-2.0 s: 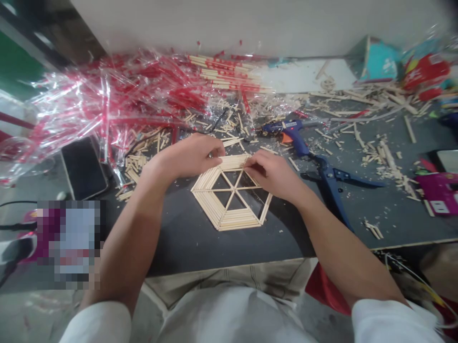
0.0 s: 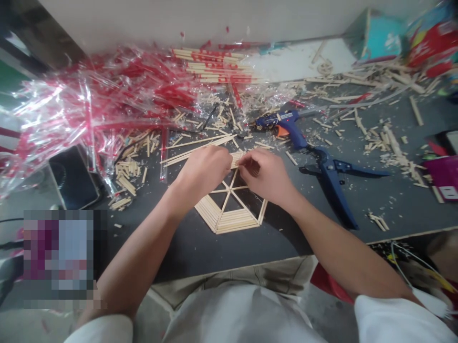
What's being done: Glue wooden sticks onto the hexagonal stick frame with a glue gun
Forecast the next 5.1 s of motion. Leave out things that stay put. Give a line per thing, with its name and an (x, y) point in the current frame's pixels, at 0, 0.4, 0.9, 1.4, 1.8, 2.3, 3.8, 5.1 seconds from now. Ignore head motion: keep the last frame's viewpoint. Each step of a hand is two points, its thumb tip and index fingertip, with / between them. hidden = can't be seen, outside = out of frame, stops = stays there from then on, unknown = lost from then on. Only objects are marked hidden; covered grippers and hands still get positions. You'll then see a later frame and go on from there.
short wooden stick: hidden hidden hidden hidden hidden hidden (239, 167) (232, 174)
left hand: (220, 166)/(219, 177) (221, 167)/(221, 176) (223, 157)/(217, 164) (224, 167)/(221, 169) (224, 168)/(219, 171) (223, 168)/(220, 172) (227, 164)/(222, 171) (211, 182)/(222, 178)
right hand: (242, 168)/(241, 169) (240, 167)/(242, 170) (239, 166)/(242, 171) (241, 168)/(240, 170) (244, 168)/(240, 169) (242, 168)/(240, 169) (242, 168)/(245, 167) (230, 180)/(232, 173)

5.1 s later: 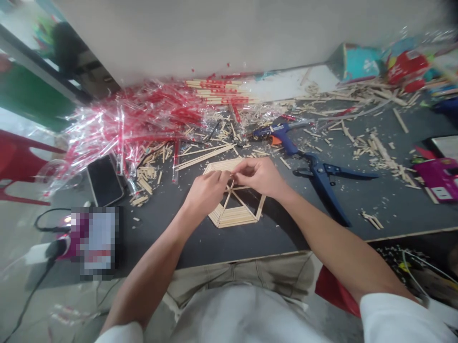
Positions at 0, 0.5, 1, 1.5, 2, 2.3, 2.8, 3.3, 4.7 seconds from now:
blue cutting shears: (321, 172) (321, 172) (321, 172) (321, 172) (321, 172) (321, 172) (323, 174) (320, 186) (252, 196)
short wooden stick: (232, 176) (232, 178) (233, 177) (227, 182) (227, 182) (232, 178) (233, 179) (237, 180) (235, 185)
left hand: (215, 183)/(224, 181) (215, 184)/(224, 180) (217, 184)/(225, 182) (213, 190)/(221, 189) (212, 189)/(221, 187) (218, 189)/(227, 185) (228, 186)/(226, 186) (233, 187)/(234, 183) (232, 189)/(229, 192)
right hand: (230, 180)/(231, 175) (229, 182)/(232, 177) (232, 183)/(235, 179) (226, 194)/(231, 186) (226, 192)/(230, 185) (285, 174)/(284, 162) (311, 187)/(333, 162) (326, 198)/(328, 183) (253, 216)/(249, 208)

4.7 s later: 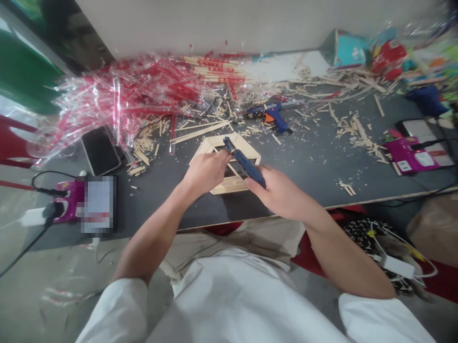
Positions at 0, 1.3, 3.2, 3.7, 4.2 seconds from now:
blue cutting shears: (245, 162) (243, 160) (311, 140) (311, 136) (313, 133)
short wooden stick: (230, 155) (230, 154) hidden hidden (264, 214)
left hand: (226, 158)/(224, 163) (225, 157)/(224, 162) (253, 206)/(252, 207) unknown
right hand: (245, 178)/(242, 174) (245, 176)/(246, 181) (310, 149)/(327, 144) (305, 141)/(327, 138) (274, 126)/(283, 119)

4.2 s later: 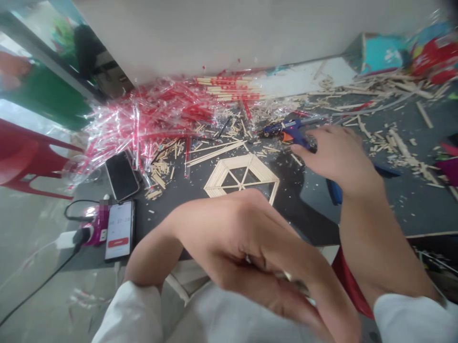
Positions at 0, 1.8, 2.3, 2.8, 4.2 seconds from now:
blue hot glue gun: (291, 130) (302, 121) stops
left hand: (311, 317)/(309, 284) (260, 199)/(290, 214) unknown
right hand: (295, 146)/(305, 137) (289, 135)/(305, 124) (287, 136)/(301, 128) (286, 135)/(297, 128) (277, 138)/(295, 134)

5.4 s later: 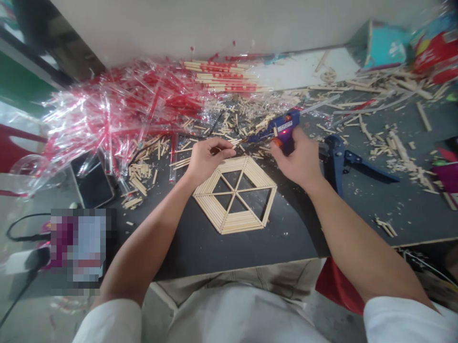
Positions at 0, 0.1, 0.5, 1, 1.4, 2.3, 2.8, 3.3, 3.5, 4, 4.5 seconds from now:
blue hot glue gun: (283, 127) (282, 127) (282, 127) (282, 126) (288, 125) (295, 124) (285, 127) (284, 126) (283, 126) (282, 127) (295, 119)
left hand: (234, 151)/(232, 150) (235, 152)/(232, 151) (235, 152)/(231, 151) (235, 153)/(231, 152) (233, 148)/(228, 147) (235, 139)/(215, 142) (228, 132)/(213, 144) (227, 132)/(215, 146) (224, 133)/(215, 145) (228, 132)/(216, 146) (232, 135)/(215, 145)
right hand: (268, 145)/(278, 140) (268, 146)/(277, 142) (269, 146)/(276, 140) (269, 145)/(278, 141) (268, 143)/(284, 138) (274, 142)/(285, 135) (271, 147)/(281, 146) (272, 146)/(283, 147) (270, 147)/(283, 147) (268, 146)/(281, 147) (274, 139)/(288, 138)

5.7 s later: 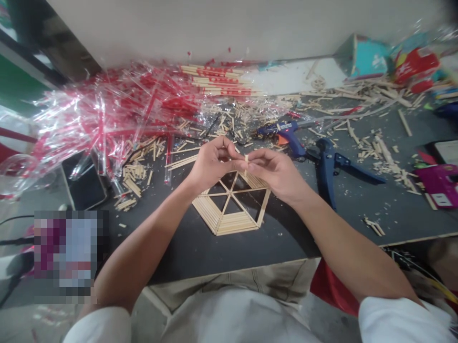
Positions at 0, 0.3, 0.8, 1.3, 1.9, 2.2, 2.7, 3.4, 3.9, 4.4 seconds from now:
short wooden stick: (246, 163) (250, 161) (227, 173) (224, 173) (224, 173) (224, 174) (224, 174) (230, 172) stops
left hand: (254, 169)/(231, 157) (240, 169)/(223, 156) (215, 161)/(211, 156) (217, 159)/(213, 158) (217, 158)/(214, 158) (219, 157)/(215, 158) (219, 157)/(216, 158) (228, 167)/(226, 169) (227, 174)/(226, 174) (226, 170)/(226, 173)
right hand: (242, 169)/(245, 162) (244, 165)/(250, 157) (229, 174)/(226, 175) (229, 174)/(224, 176) (227, 174)/(223, 177) (226, 174)/(222, 179) (226, 174)/(222, 179) (242, 163)/(238, 164) (247, 161)/(242, 162) (246, 162)/(241, 164)

